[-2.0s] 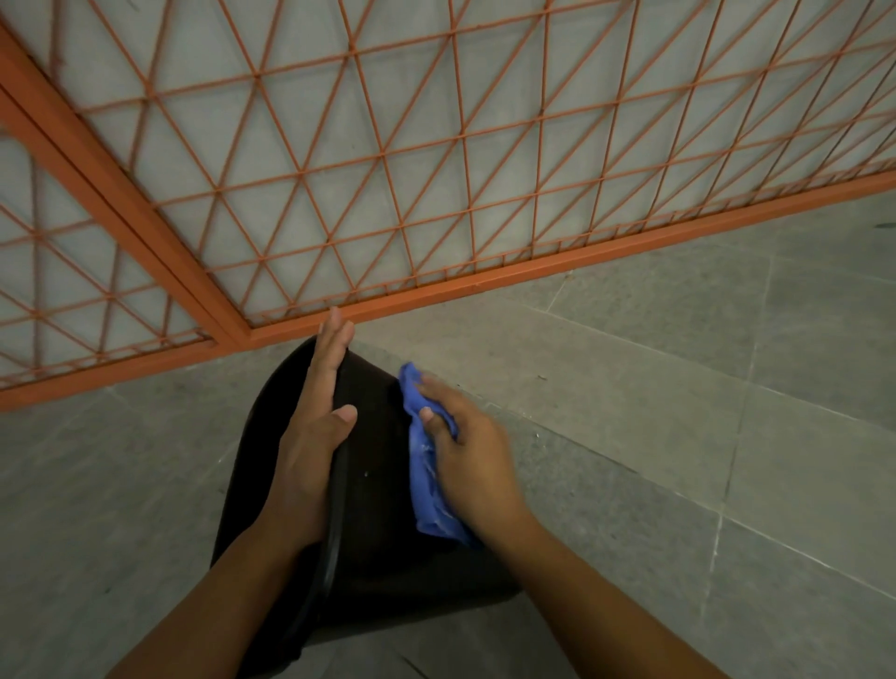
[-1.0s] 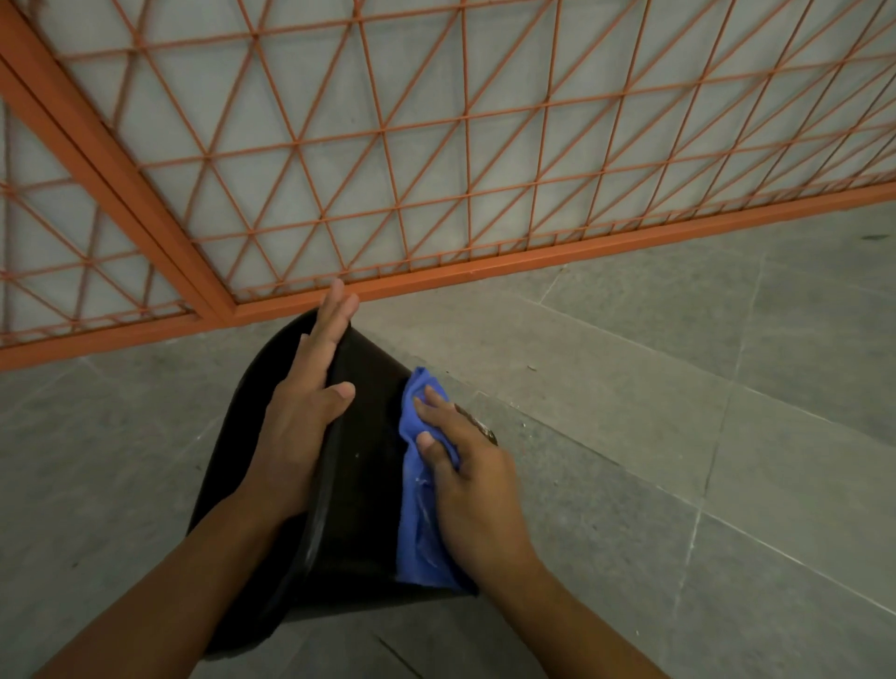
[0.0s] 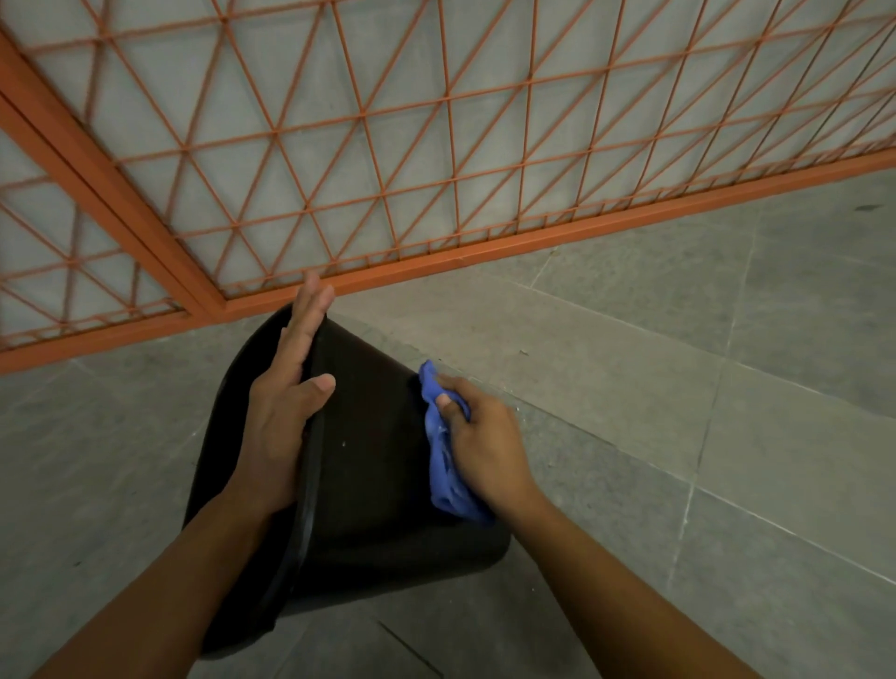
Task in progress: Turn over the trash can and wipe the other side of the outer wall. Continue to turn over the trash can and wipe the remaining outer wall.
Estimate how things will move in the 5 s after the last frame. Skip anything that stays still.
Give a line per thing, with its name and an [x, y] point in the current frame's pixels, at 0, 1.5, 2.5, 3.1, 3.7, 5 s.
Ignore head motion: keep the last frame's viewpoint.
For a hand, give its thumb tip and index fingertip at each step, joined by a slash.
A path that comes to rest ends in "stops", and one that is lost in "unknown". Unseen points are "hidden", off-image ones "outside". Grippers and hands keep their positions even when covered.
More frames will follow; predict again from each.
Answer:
black plastic trash can: [343, 476] [349, 474] [351, 468] [352, 489] [365, 504] [327, 541]
blue cleaning cloth: [447, 451] [444, 561] [495, 454] [526, 495] [447, 537] [390, 512]
left hand: [339, 373]/[339, 287] [352, 368]/[355, 284] [351, 361]/[351, 275] [374, 419]/[353, 282] [383, 419]/[369, 321] [360, 451]/[352, 344]
right hand: [441, 394]/[431, 375] [453, 488]/[454, 444] [494, 405]/[484, 418] [545, 447]/[523, 435] [438, 534]/[436, 468] [394, 453]/[374, 393]

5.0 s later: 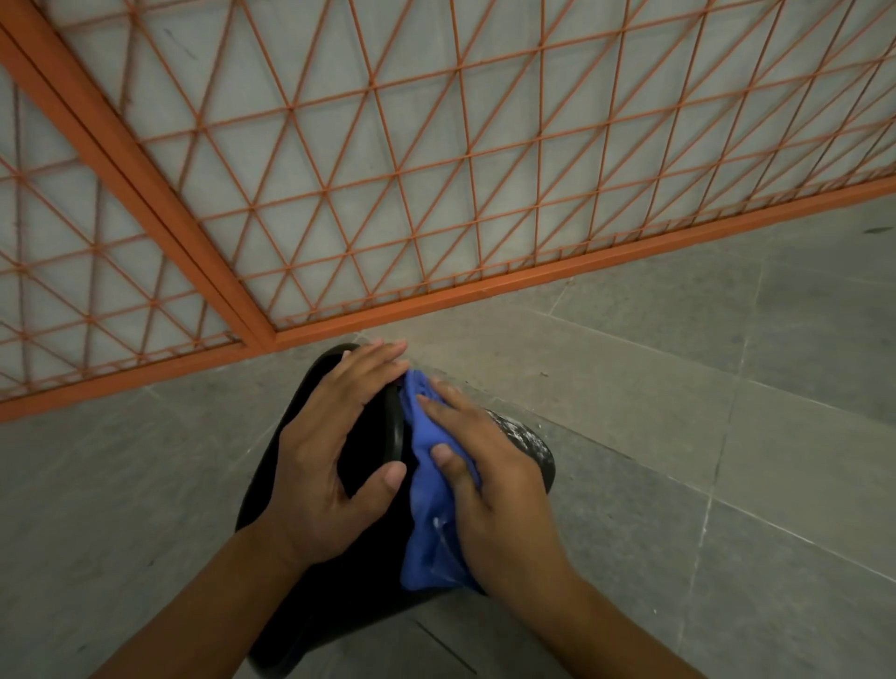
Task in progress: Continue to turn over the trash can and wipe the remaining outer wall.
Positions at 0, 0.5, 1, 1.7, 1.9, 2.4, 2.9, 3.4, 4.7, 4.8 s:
blue cleaning cloth: [431, 486] [439, 474] [421, 489] [415, 486] [416, 462] [438, 498] [425, 504] [454, 483] [494, 500] [465, 505]
left hand: [411, 431]/[399, 357] [390, 410]/[385, 339] [404, 426]/[397, 350] [381, 409]/[383, 348] [386, 400]/[388, 343] [377, 423]/[384, 354] [382, 409]/[379, 351] [367, 416]/[364, 359] [402, 436]/[397, 352] [389, 431]/[385, 355]
right hand: [434, 440]/[418, 393] [439, 446]/[428, 397] [419, 458]/[403, 403] [413, 452]/[399, 401] [422, 427]/[407, 385] [440, 485]/[427, 426] [440, 465]/[423, 415] [459, 441]/[445, 399] [487, 475]/[470, 431] [469, 483]/[452, 433]

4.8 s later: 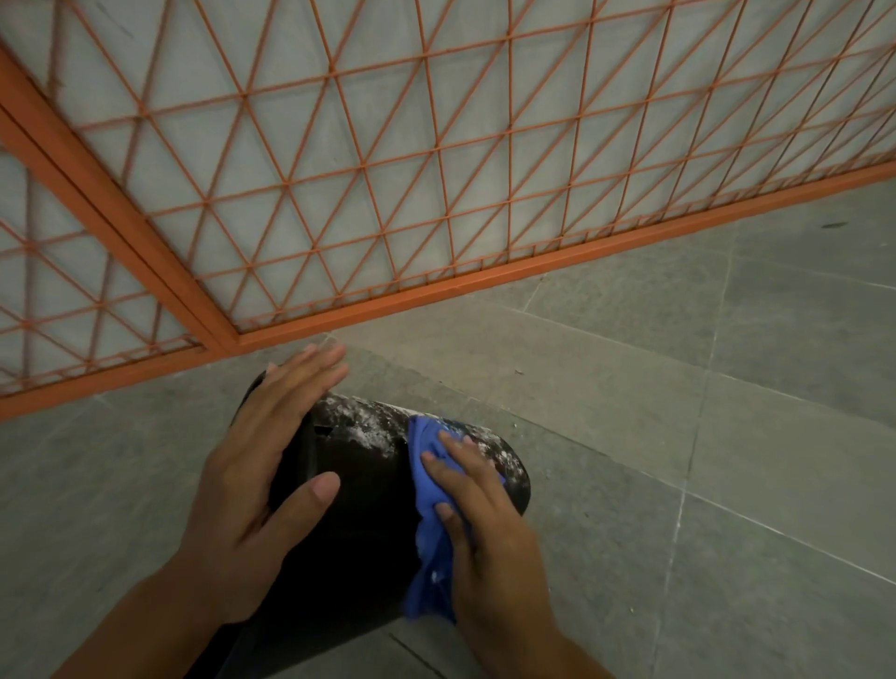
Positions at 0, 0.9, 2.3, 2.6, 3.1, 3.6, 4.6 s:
black plastic trash can: [353, 525] [327, 528] [334, 542] [327, 549] [328, 550] [327, 547] [334, 538]
blue cleaning cloth: [434, 518] [446, 500] [434, 521] [438, 533] [463, 519] [493, 514] [485, 523]
left hand: [344, 447]/[344, 360] [322, 426]/[314, 340] [333, 441]/[323, 352] [307, 462]/[303, 367] [320, 459]/[311, 367] stops
right hand: [438, 494]/[419, 441] [454, 473]/[442, 432] [452, 470]/[427, 431] [447, 487]/[425, 448] [475, 466]/[458, 434] [508, 456]/[499, 425] [498, 470]/[489, 439]

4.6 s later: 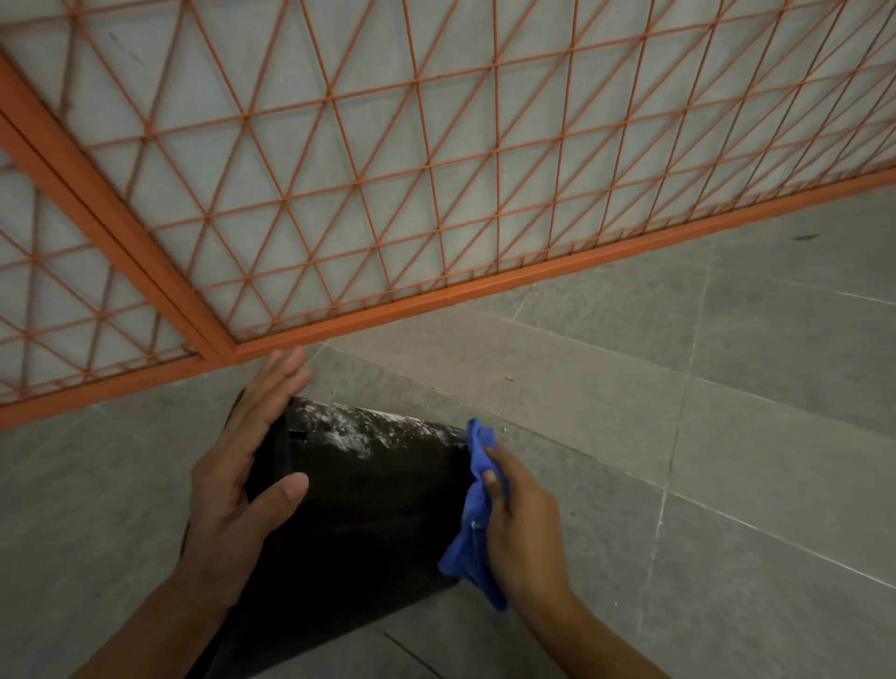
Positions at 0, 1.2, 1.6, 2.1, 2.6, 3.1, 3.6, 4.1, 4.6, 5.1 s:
black plastic trash can: [333, 525] [350, 485] [346, 491] [346, 487] [343, 489] [339, 489] [339, 484] [342, 484] [341, 492] [348, 479]
blue cleaning cloth: [475, 518] [489, 522] [411, 498] [411, 503] [368, 492] [355, 489] [385, 481] [386, 504] [368, 493] [395, 478]
left hand: [323, 451]/[312, 371] [352, 434]/[318, 339] [349, 437]/[317, 346] [359, 434]/[334, 347] [350, 435]/[330, 350] [332, 427]/[313, 349] [332, 420]/[318, 333] [336, 424]/[324, 347] [339, 434]/[321, 357] [347, 419]/[331, 344]
right hand: [487, 468]/[478, 439] [497, 495]/[491, 452] [409, 451]/[391, 411] [397, 453]/[383, 408] [356, 478]/[339, 420] [345, 441]/[345, 394] [380, 422]/[363, 394] [369, 480]/[347, 440] [365, 445]/[346, 411] [391, 442]/[371, 404]

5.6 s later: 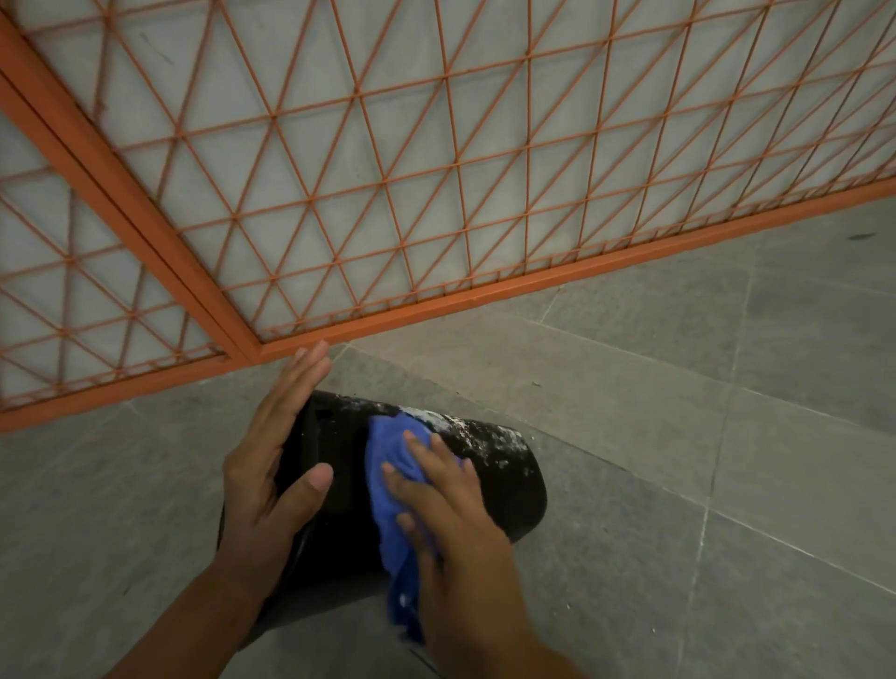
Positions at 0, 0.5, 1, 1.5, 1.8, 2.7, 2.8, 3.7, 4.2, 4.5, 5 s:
blue cleaning cloth: [399, 515] [395, 520] [456, 493] [479, 497] [470, 482] [505, 502] [486, 515] [496, 504] [507, 492] [531, 530] [509, 503]
left hand: [341, 438]/[333, 361] [355, 436]/[343, 362] [352, 426]/[338, 355] [377, 427]/[365, 349] [364, 422]/[355, 348] [362, 430]/[357, 348] [363, 433]/[358, 352] [381, 444]/[366, 367] [355, 435]/[339, 358] [352, 442]/[342, 361] [370, 447]/[361, 366]
right hand: [394, 503]/[374, 456] [401, 466]/[379, 427] [456, 440]/[438, 409] [474, 441]/[461, 408] [463, 419]/[450, 393] [505, 444]/[496, 413] [490, 459]/[479, 419] [499, 433]/[486, 431] [505, 429]/[492, 426] [532, 470]/[524, 447] [510, 454]/[496, 433]

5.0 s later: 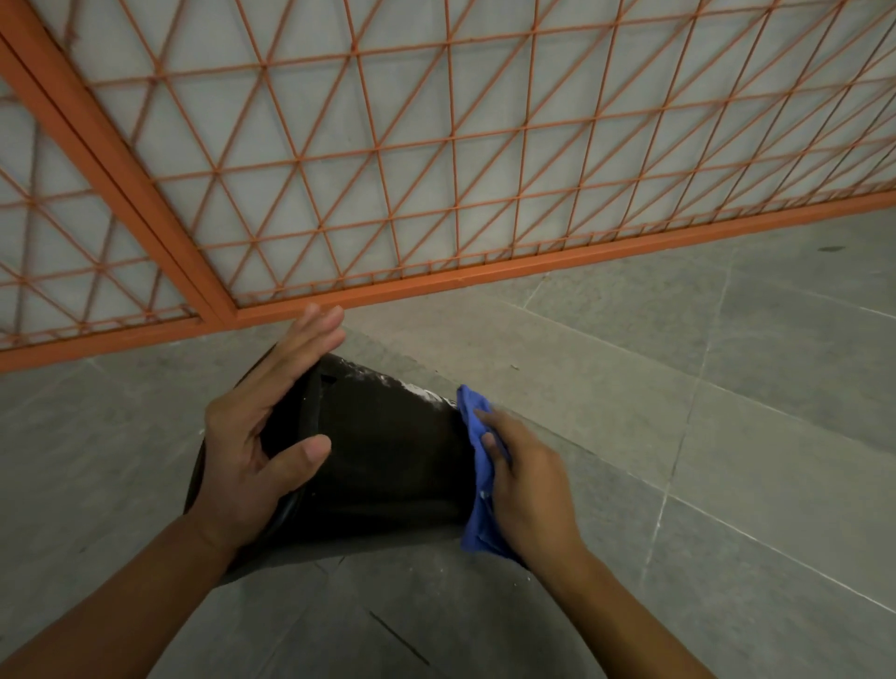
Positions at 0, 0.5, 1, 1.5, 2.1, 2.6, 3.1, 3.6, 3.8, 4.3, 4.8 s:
black plastic trash can: [347, 469] [358, 461] [340, 454] [340, 438] [338, 438] [336, 437] [336, 439] [335, 438] [331, 424] [332, 431] [333, 433]
blue cleaning cloth: [480, 476] [509, 477] [479, 497] [370, 441] [366, 433] [388, 432] [389, 438] [365, 437] [393, 429] [407, 448] [388, 438]
left hand: [347, 406]/[342, 328] [317, 392]/[312, 300] [333, 386]/[328, 307] [338, 364]/[323, 297] [342, 357]/[331, 293] [340, 350]/[340, 297] [326, 353]/[335, 294] [331, 353]/[340, 297] [312, 339]/[324, 283] [318, 347]/[330, 289] [317, 347]/[327, 290]
right hand: [485, 429]/[472, 408] [527, 417]/[506, 411] [486, 470]/[492, 424] [367, 405]/[366, 352] [362, 378]/[342, 347] [383, 376]/[370, 348] [379, 392]/[365, 358] [358, 404]/[351, 359] [386, 380]/[375, 345] [397, 409]/[385, 368] [391, 408]/[379, 364]

